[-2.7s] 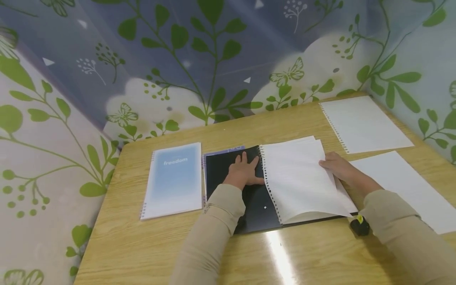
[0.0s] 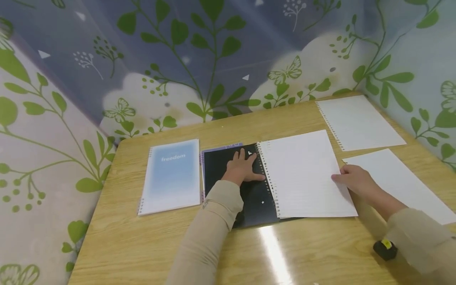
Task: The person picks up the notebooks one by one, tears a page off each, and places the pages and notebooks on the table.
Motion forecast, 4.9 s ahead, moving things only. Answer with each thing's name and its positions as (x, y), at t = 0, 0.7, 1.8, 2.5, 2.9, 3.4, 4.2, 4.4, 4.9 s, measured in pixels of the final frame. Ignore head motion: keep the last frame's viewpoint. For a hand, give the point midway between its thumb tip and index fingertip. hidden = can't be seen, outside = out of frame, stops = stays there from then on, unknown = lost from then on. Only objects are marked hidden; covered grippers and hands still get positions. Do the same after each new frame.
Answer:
white perforated notebook page: (306, 175) (307, 177) (307, 176) (308, 175) (310, 173) (315, 165) (299, 171) (293, 169) (276, 137)
right hand: (332, 176) (333, 176) (332, 177) (333, 176) (334, 171) (338, 158) (320, 149) (328, 146) (308, 154)

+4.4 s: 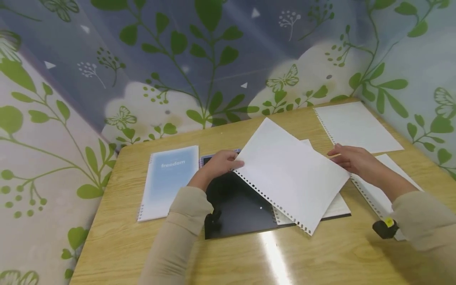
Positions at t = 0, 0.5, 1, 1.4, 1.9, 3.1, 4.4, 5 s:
white perforated notebook page: (291, 173) (274, 140) (264, 131) (263, 130) (258, 120) (252, 124) stops
black spiral notebook: (257, 199) (257, 199) (257, 199) (257, 199) (257, 199) (257, 199) (263, 182) (263, 177)
left hand: (240, 164) (232, 156) (228, 149) (229, 147) (229, 146) (210, 154) (206, 173) (225, 147)
right hand: (325, 151) (306, 159) (296, 149) (293, 140) (287, 138) (286, 144) (284, 170) (275, 155)

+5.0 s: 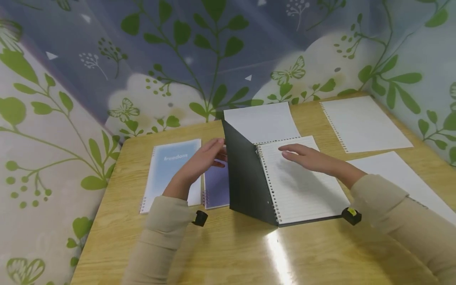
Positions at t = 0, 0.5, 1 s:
black spiral notebook: (267, 183) (279, 179) (302, 175)
left hand: (228, 143) (262, 142) (277, 162)
right hand: (279, 151) (264, 128) (301, 135)

